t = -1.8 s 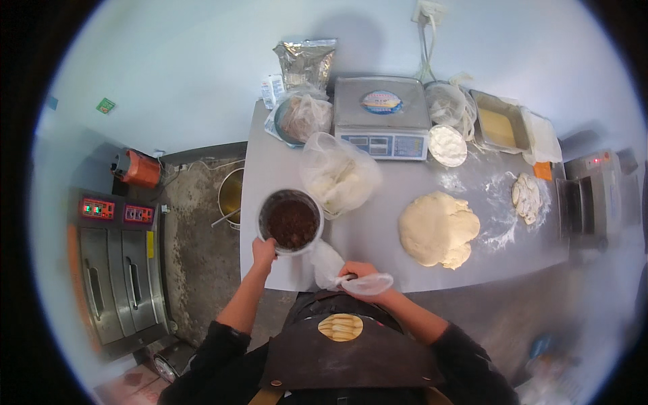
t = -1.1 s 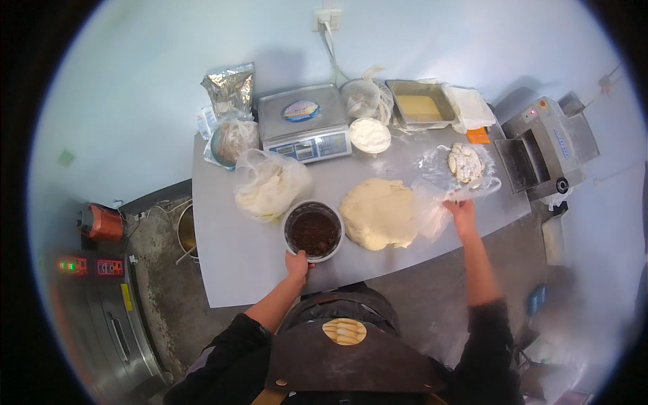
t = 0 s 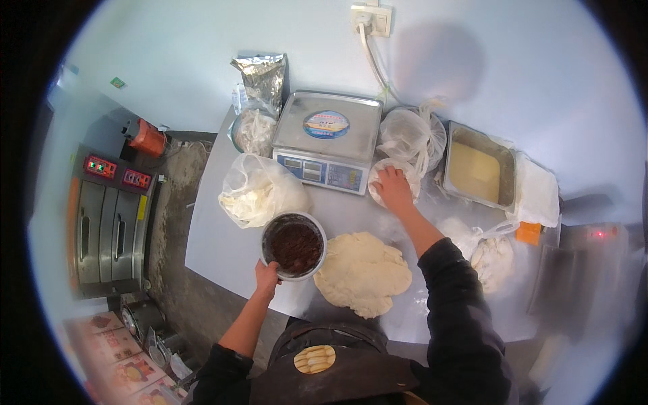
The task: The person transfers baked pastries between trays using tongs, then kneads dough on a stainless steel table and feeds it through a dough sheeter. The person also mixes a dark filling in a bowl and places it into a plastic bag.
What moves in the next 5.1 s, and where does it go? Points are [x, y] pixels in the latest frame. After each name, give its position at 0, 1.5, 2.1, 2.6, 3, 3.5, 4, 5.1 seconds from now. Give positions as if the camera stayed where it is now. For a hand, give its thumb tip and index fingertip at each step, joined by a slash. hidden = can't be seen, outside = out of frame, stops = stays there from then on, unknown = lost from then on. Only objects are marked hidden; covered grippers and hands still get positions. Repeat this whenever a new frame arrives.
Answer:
metal bowl of dark filling: [294, 246] [338, 234] [296, 253] [260, 261] [253, 266] [265, 256] [261, 268] [315, 309]
left hand: [276, 263]/[275, 258] [313, 253]/[309, 238] [271, 264]/[271, 250] [236, 261]/[236, 247] [230, 262]/[231, 249] [244, 267]/[241, 255] [256, 287]/[245, 277] [290, 321]/[282, 311]
right hand: [375, 186]/[379, 172] [329, 251]/[330, 218] [285, 278]/[276, 258] [258, 284]/[258, 256] [264, 272]/[255, 250] [256, 272]/[245, 248] [257, 289]/[240, 281] [293, 315]/[290, 299]

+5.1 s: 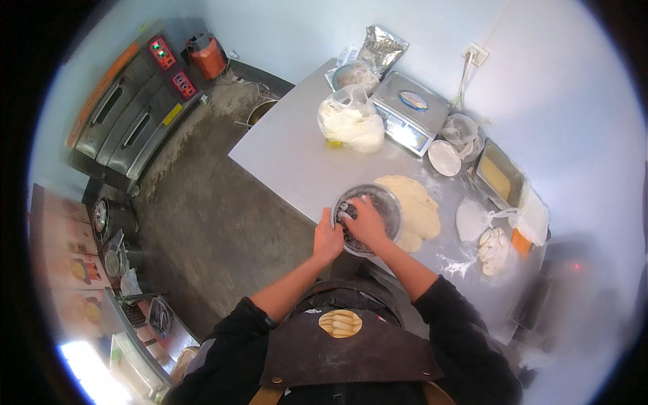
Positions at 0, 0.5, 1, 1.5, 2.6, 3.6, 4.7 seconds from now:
metal bowl of dark filling: [367, 219] [392, 202] [393, 199] [403, 187] [405, 190] [366, 178] [361, 181]
left hand: [337, 225]/[332, 214] [366, 209]/[360, 198] [376, 206]/[371, 200] [384, 193]/[380, 187] [382, 192]/[376, 183] [341, 177]/[340, 169] [336, 184]/[334, 175]
right hand: [346, 218]/[350, 201] [386, 210]/[382, 199] [419, 189]/[412, 180] [429, 168]/[431, 159] [403, 198]/[394, 181] [356, 180]/[358, 161] [342, 184]/[359, 174]

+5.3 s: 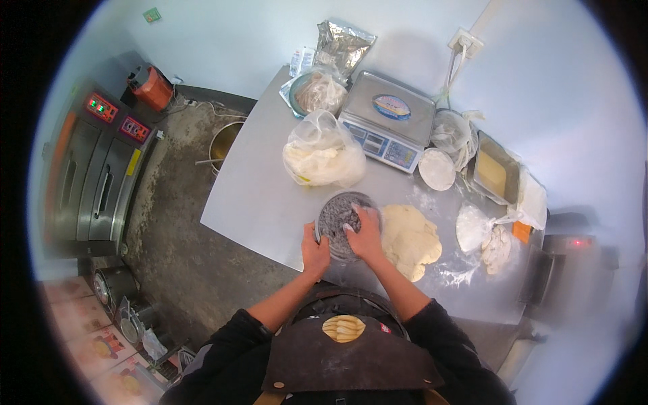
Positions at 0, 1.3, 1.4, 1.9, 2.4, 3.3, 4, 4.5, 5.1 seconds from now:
metal bowl of dark filling: [348, 226] [344, 229] [338, 223] [354, 234] [350, 231] [354, 229] [345, 230] [329, 214] [292, 197]
left hand: [324, 237]/[320, 226] [313, 235]/[311, 227] [312, 234]/[309, 226] [323, 238]/[321, 230] [324, 240]/[319, 233] [327, 238]/[323, 231] [320, 238]/[317, 230] [304, 230]/[297, 226] [279, 221]/[269, 223]
right hand: [346, 226]/[354, 206] [348, 241]/[346, 226] [347, 245]/[342, 232] [343, 254]/[347, 225] [348, 244]/[346, 226] [340, 243]/[341, 223] [338, 239]/[349, 220] [336, 237]/[331, 222] [396, 247]/[400, 231]

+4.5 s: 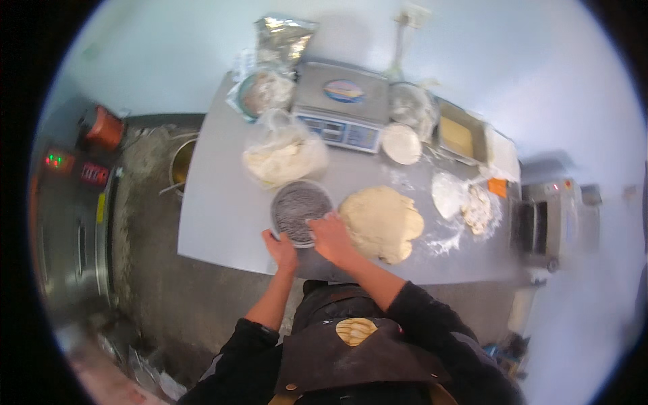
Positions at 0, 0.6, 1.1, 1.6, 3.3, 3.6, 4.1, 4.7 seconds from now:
metal bowl of dark filling: [303, 214] [258, 205] [272, 205] stops
thin clear plastic bag: [450, 194] [450, 194] [450, 191] [451, 169] [458, 161] [455, 174] [444, 181] [431, 157]
left hand: [281, 235]/[274, 232] [255, 231]/[246, 236] [424, 211]/[419, 195] [427, 171]/[426, 163] [439, 167]/[442, 157] [429, 182]/[440, 179] [418, 207]/[425, 200] [420, 171]/[413, 152]
right hand: [316, 234]/[307, 221] [377, 230]/[377, 213] [442, 182]/[441, 181] [449, 165]/[452, 156] [454, 174]/[459, 166] [446, 191]/[445, 188] [434, 193]/[436, 184] [421, 167]/[428, 154]

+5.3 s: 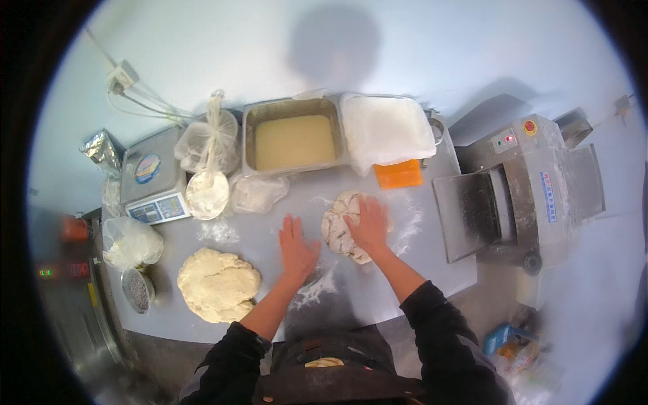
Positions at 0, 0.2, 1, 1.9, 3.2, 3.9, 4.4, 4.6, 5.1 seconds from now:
floured dough with dark specks: [352, 227] [359, 228] [373, 247] [372, 247] [386, 254] [589, 178] [566, 187] stops
left hand: [315, 241]/[296, 218] [342, 215]/[321, 199] [361, 240]/[338, 224] [394, 235]/[372, 214] [379, 262]/[361, 254] [573, 172]/[564, 163] [470, 190]/[469, 195] [473, 192]/[476, 197] [479, 187]/[480, 192]
right hand: [343, 217]/[359, 193] [334, 204]/[341, 181] [374, 242]/[383, 221] [490, 152]/[492, 138] [394, 246]/[399, 231] [597, 166]/[600, 159] [576, 190]/[579, 185] [583, 213]/[584, 210] [582, 232]/[583, 228]

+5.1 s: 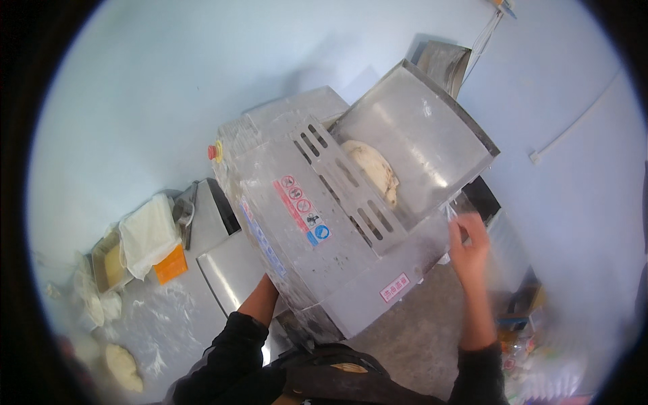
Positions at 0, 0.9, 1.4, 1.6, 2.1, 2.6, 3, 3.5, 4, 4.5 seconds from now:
floured dough with dark specks: [372, 172] [372, 172] [372, 172] [372, 172] [279, 260] [294, 262] [280, 254] [261, 270] [253, 270] [220, 296]
left hand: [282, 230]/[295, 232] [262, 257]/[281, 255] [252, 273]/[258, 275] [251, 271]/[249, 269] [278, 234]/[272, 219] [291, 239]/[283, 219] [276, 253]/[269, 234] [225, 273]/[216, 255] [251, 283]/[225, 275] [208, 302]/[201, 283]
right hand: [454, 226]/[454, 218] [394, 145]/[389, 148] [452, 114]/[443, 115] [428, 294]/[416, 278] [289, 288]/[301, 282] [324, 263]/[343, 266] [301, 259]/[316, 262] [270, 289]/[292, 283] [263, 261]/[275, 239] [222, 301]/[228, 287]

